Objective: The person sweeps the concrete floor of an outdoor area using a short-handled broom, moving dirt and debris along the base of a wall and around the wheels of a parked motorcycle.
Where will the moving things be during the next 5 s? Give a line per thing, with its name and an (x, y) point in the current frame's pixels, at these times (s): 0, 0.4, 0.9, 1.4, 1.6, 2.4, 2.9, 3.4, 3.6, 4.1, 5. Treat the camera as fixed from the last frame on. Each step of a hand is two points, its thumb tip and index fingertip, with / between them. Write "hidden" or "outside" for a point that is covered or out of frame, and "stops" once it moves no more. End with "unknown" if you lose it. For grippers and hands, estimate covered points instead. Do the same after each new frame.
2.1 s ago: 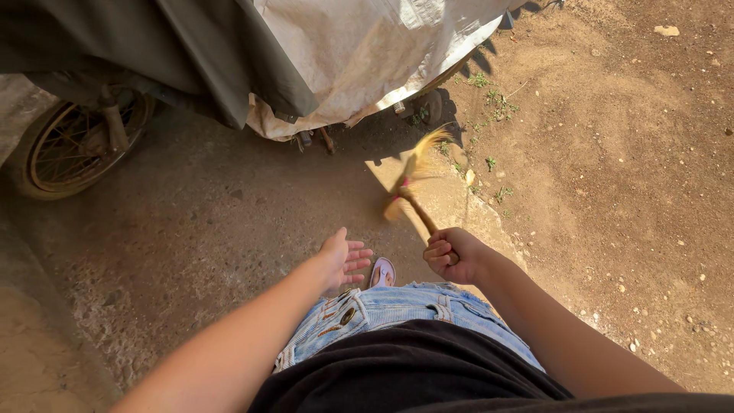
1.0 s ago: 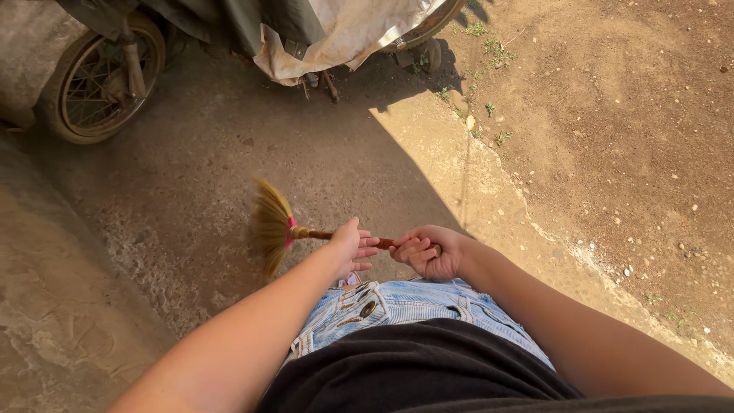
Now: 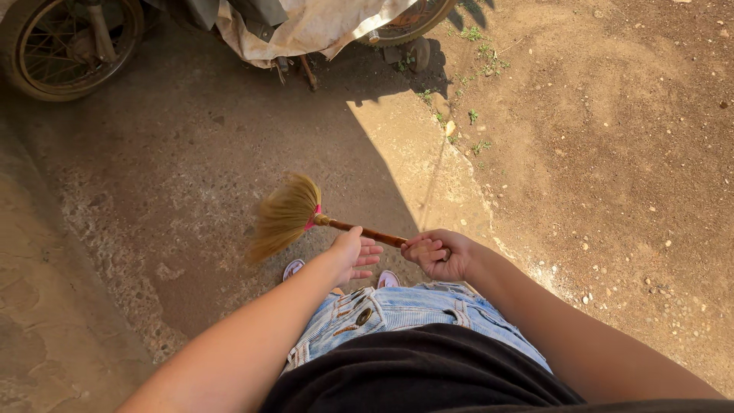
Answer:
short-handled grass broom: (322, 220) (498, 225) (334, 211) (486, 226) (534, 213) (415, 208) (362, 212) (357, 256) (469, 229) (321, 236) (423, 211)
left hand: (358, 229)/(374, 244) (346, 234)/(363, 248) (354, 229)/(371, 243) (342, 243)/(360, 256) (337, 248)/(355, 259) (336, 250)/(357, 260) (340, 252)/(358, 263) (353, 259)/(365, 274) stops
right hand: (412, 240)/(414, 242) (491, 231)/(501, 232) (415, 237)/(419, 236) (489, 241)/(492, 240) (477, 238)/(474, 233) (449, 213)/(437, 214) (396, 246)/(403, 245) (430, 253)/(426, 258) (469, 236)/(468, 237) (391, 258)/(400, 259) (413, 250)/(417, 251)

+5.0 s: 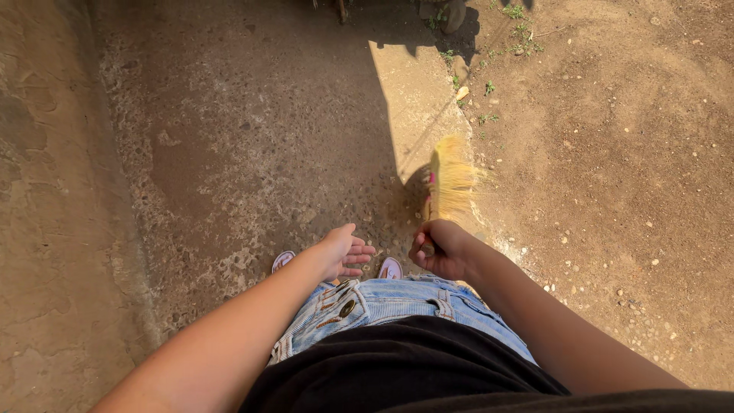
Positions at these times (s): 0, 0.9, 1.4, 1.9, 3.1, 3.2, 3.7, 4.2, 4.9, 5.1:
short-handled grass broom: (439, 193) (501, 212) (299, 215) (517, 204) (487, 205) (424, 202) (364, 223) (494, 213) (433, 214) (530, 218)
left hand: (351, 226)/(364, 245) (348, 233)/(364, 250) (334, 239)/(353, 253) (331, 243)/(349, 256) (350, 243)/(368, 257) (351, 243)/(369, 257) (353, 240)/(372, 254) (346, 239)/(366, 252) (349, 244)/(368, 258) (351, 245)/(371, 258)
right hand: (420, 229)/(424, 231) (451, 226)/(449, 225) (407, 210)/(401, 213) (456, 216)/(454, 215) (442, 226)/(441, 223) (417, 235)/(419, 233) (449, 218)/(437, 225) (448, 222)/(448, 219) (469, 216)/(459, 218) (481, 221)/(483, 221)

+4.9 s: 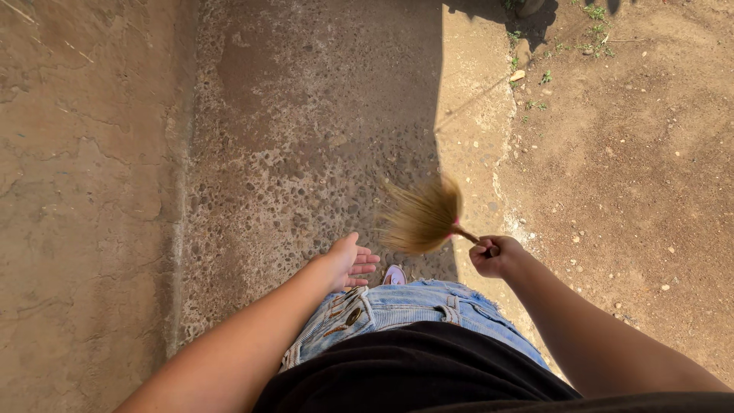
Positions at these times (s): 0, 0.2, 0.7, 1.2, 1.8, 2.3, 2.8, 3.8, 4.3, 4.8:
short-handled grass broom: (447, 226) (546, 258) (332, 205) (509, 240) (372, 227) (519, 242) (389, 218) (293, 201) (490, 219) (345, 220)
left hand: (354, 234)/(370, 253) (356, 235)/(372, 253) (365, 233)/(379, 251) (358, 232)/(373, 251) (360, 231)/(375, 250) (358, 234)/(370, 250) (372, 222)/(385, 233) (367, 222)/(392, 237) (362, 239)/(385, 251) (386, 235)/(407, 252)
right hand: (483, 238)/(473, 238) (493, 246)/(497, 247) (429, 236)/(425, 239) (457, 259)/(460, 255) (447, 240)/(437, 241) (449, 241)/(449, 236) (470, 233)/(448, 239) (406, 226)/(403, 233) (504, 208)/(500, 206) (432, 245)/(429, 249)

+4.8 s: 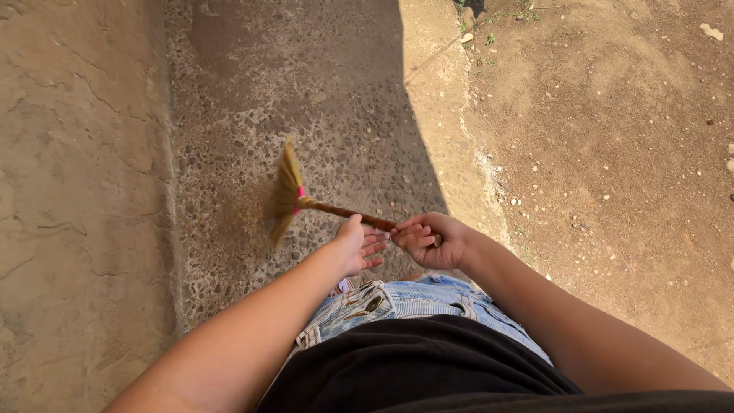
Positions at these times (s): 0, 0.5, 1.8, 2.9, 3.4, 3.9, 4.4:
short-handled grass broom: (311, 203) (472, 234) (502, 232) (351, 193) (538, 250) (350, 191) (485, 212)
left hand: (358, 216)/(381, 232) (365, 236)/(381, 253) (386, 233)/(400, 252) (387, 245)/(401, 264) (375, 246)/(391, 263) (368, 242)/(384, 259) (359, 243)/(376, 258)
right hand: (403, 224)/(400, 228) (470, 243)/(468, 241) (480, 257)/(486, 256) (432, 267)/(430, 265) (509, 272)/(514, 269) (416, 229)/(410, 231) (501, 209)/(508, 208)

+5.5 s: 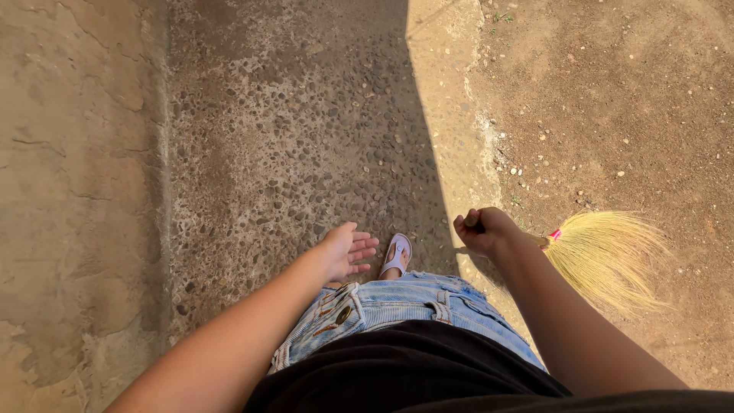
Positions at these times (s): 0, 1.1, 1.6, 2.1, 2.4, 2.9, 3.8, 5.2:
short-handled grass broom: (559, 244) (383, 218) (285, 257) (530, 319) (432, 251) (439, 306) (427, 292) (543, 297)
left hand: (354, 225)/(369, 237) (316, 261)/(332, 274) (328, 257)/(345, 273) (354, 274)/(368, 292) (367, 277)/(381, 297) (371, 279)/(383, 298) (379, 284)/(393, 303) (379, 278)/(392, 297)
right hand: (474, 217)/(476, 213) (385, 235)/(387, 237) (367, 273)/(374, 277) (473, 315)/(480, 320) (430, 311)/(444, 319) (474, 339)/(480, 343) (482, 324)/(493, 331) (498, 358)/(504, 360)

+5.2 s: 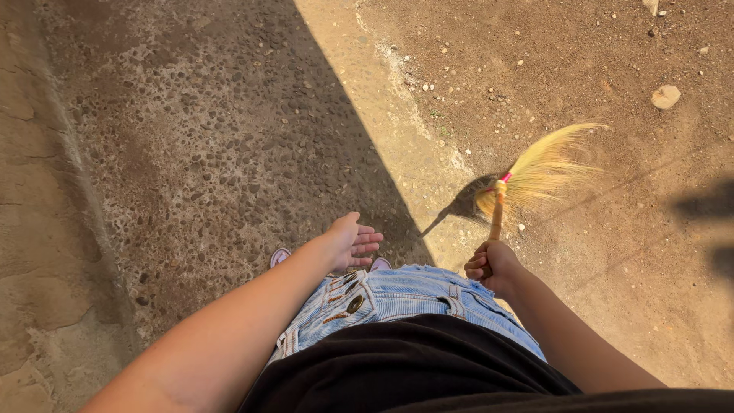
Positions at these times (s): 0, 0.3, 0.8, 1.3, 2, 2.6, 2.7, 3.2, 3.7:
short-handled grass broom: (505, 186) (372, 218) (470, 167) (347, 211) (321, 148) (391, 156) (435, 124) (202, 165) (387, 110)
left hand: (355, 215)/(373, 231) (357, 215)/(375, 232) (344, 220)/(362, 236) (345, 217)/(362, 232) (312, 194)/(331, 207) (294, 188)/(315, 201) (291, 188)/(314, 201) (289, 169)/(314, 186) (280, 157)/(302, 171)
right hand: (481, 254)/(486, 252) (466, 246)/(470, 246) (448, 243)/(454, 241) (432, 219)/(424, 224) (354, 200)/(363, 198) (398, 156)/(393, 155) (394, 154)/(391, 150) (300, 171)/(311, 164) (389, 134)/(387, 127)

